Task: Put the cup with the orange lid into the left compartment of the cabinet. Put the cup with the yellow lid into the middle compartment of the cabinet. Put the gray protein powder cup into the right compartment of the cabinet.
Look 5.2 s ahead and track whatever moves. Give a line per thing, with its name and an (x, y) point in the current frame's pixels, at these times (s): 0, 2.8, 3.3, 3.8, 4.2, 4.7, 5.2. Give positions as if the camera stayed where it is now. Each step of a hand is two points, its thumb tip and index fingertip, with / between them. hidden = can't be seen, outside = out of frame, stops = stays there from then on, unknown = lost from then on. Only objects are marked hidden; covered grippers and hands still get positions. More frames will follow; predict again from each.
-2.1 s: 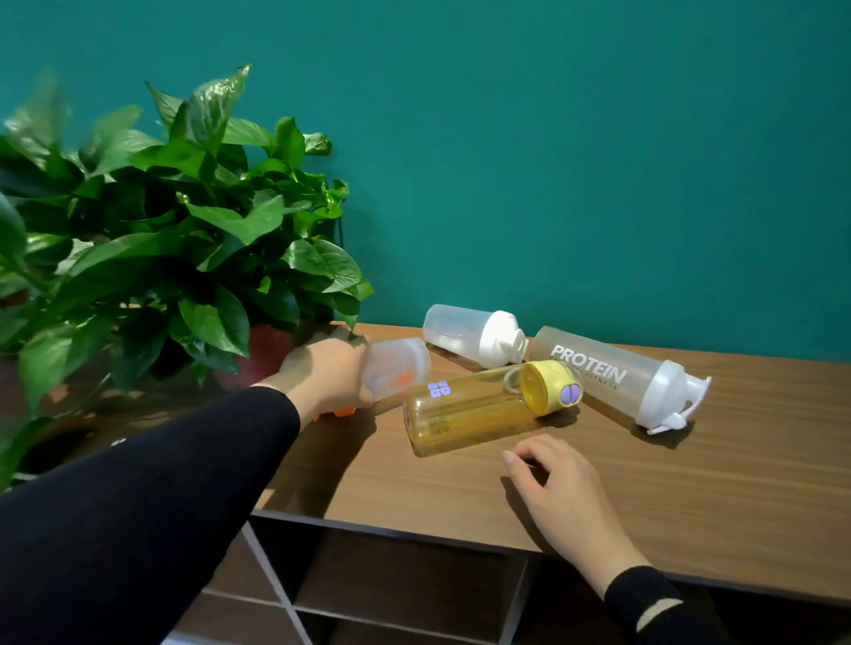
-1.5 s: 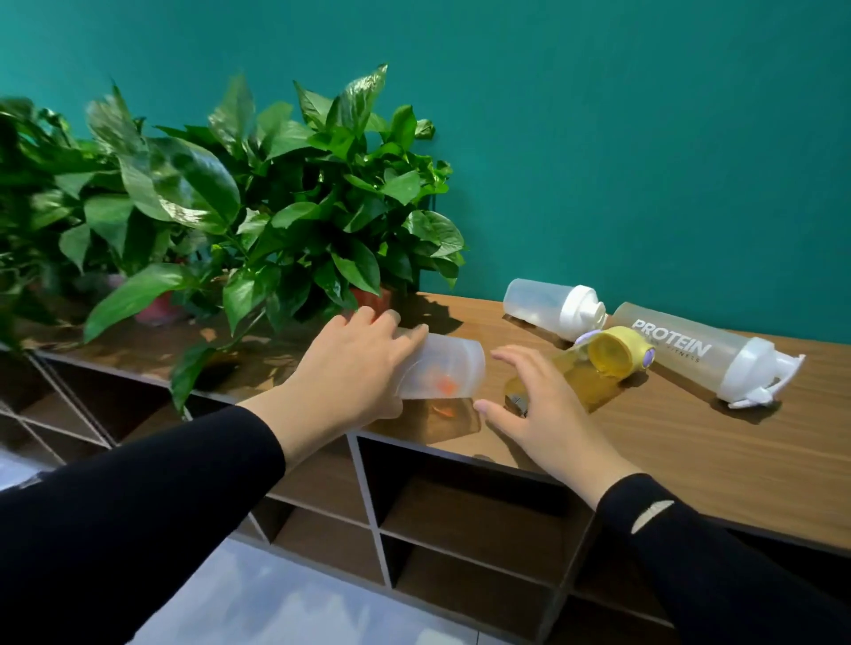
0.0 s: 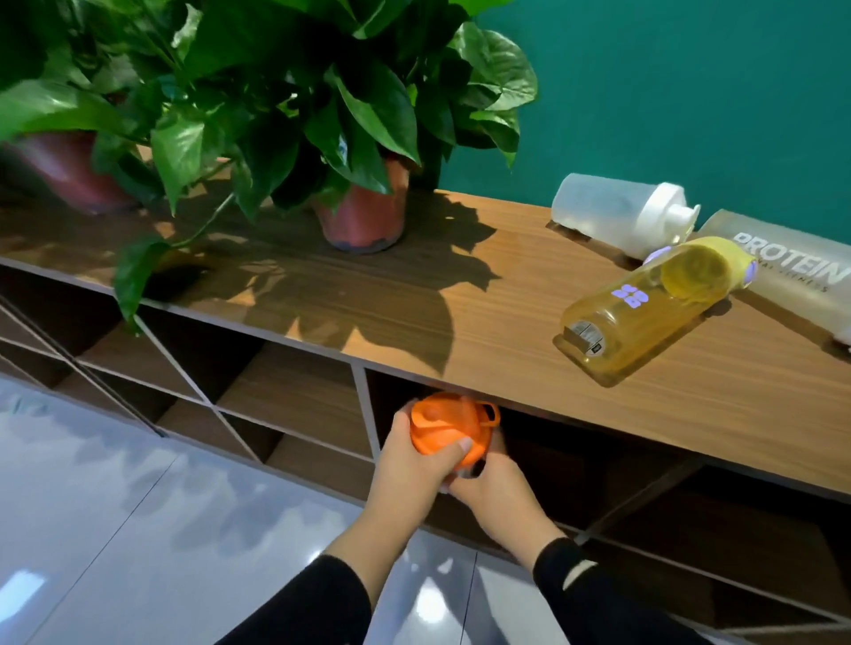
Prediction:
yellow bottle with yellow lid: (654, 307) hidden hidden hidden (590, 472) stops
gray PROTEIN shaker cup: (791, 273) (791, 273) (791, 273) (791, 273) (791, 273) (804, 273) outside

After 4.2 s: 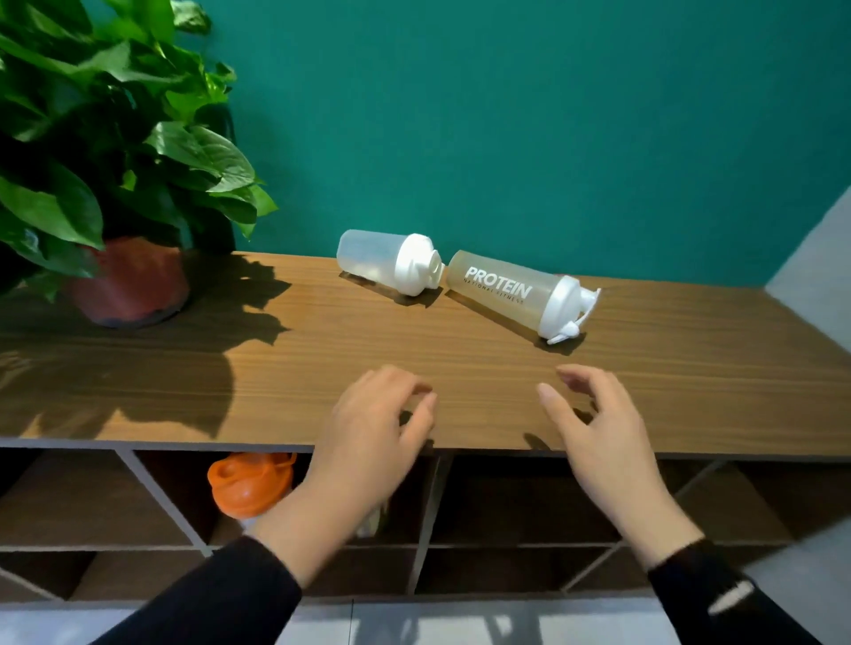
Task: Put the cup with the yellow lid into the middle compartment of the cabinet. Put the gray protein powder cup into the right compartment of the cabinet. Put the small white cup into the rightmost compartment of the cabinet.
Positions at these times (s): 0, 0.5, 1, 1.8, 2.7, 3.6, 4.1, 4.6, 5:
gray PROTEIN shaker cup: (520, 295) (517, 291) (650, 404) (520, 501) (496, 489) stops
small white shaker cup: (390, 261) (390, 261) (390, 261) (390, 261) (390, 261) (399, 258) (603, 307) (672, 541) (610, 497)
left hand: (434, 393)/(435, 386) (439, 362)/(424, 336) (574, 470)/(548, 354) (544, 543)/(515, 497) (494, 507)/(509, 497) (418, 296)/(410, 248) (645, 370)/(598, 266) (712, 601)/(679, 507) (624, 519)/(602, 480)
right hand: (542, 390)/(548, 372) (542, 291)/(597, 277) (655, 446)/(766, 344) (509, 520)/(534, 490) (564, 454)/(555, 493) (504, 358)/(506, 342) (633, 360)/(621, 314) (685, 549)/(701, 522) (610, 496)/(624, 482)

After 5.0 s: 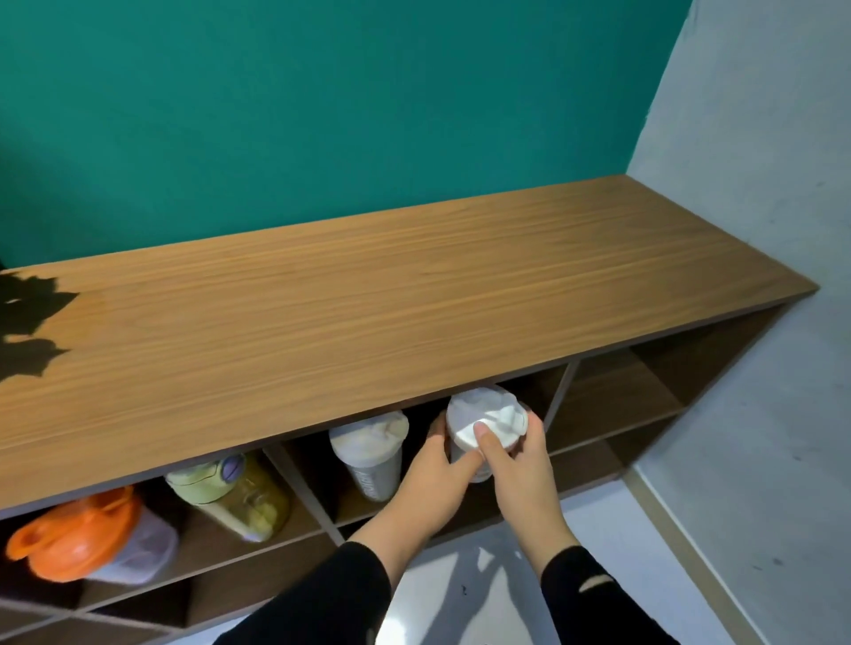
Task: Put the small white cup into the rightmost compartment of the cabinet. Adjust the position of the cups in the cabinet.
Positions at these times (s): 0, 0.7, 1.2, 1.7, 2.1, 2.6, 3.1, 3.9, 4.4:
left hand: (492, 449)/(472, 414) (471, 441)/(464, 454) (447, 442)/(451, 447) (370, 490)/(365, 483) (372, 490)/(360, 466) (359, 484)/(331, 446) (421, 506)/(414, 479) (452, 449)/(441, 415) (453, 472)/(445, 461)
right hand: (477, 429)/(495, 409) (472, 423)/(489, 436) (506, 433)/(516, 428) (421, 469)/(420, 449) (385, 482)/(399, 436) (380, 486)/(394, 435) (461, 470)/(483, 459) (485, 457)/(497, 430) (493, 459)/(495, 443)

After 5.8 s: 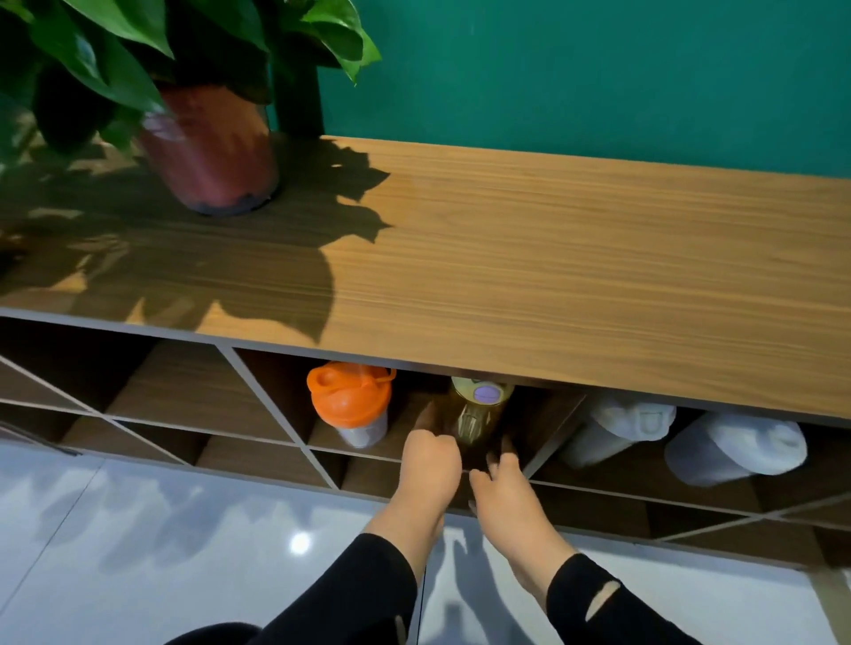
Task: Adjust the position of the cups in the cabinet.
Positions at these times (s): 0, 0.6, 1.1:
left hand: (447, 442)/(450, 408) (349, 433)/(330, 406) (352, 435)/(335, 413)
right hand: (476, 473)/(489, 441) (370, 433)/(385, 385) (377, 416)/(385, 390)

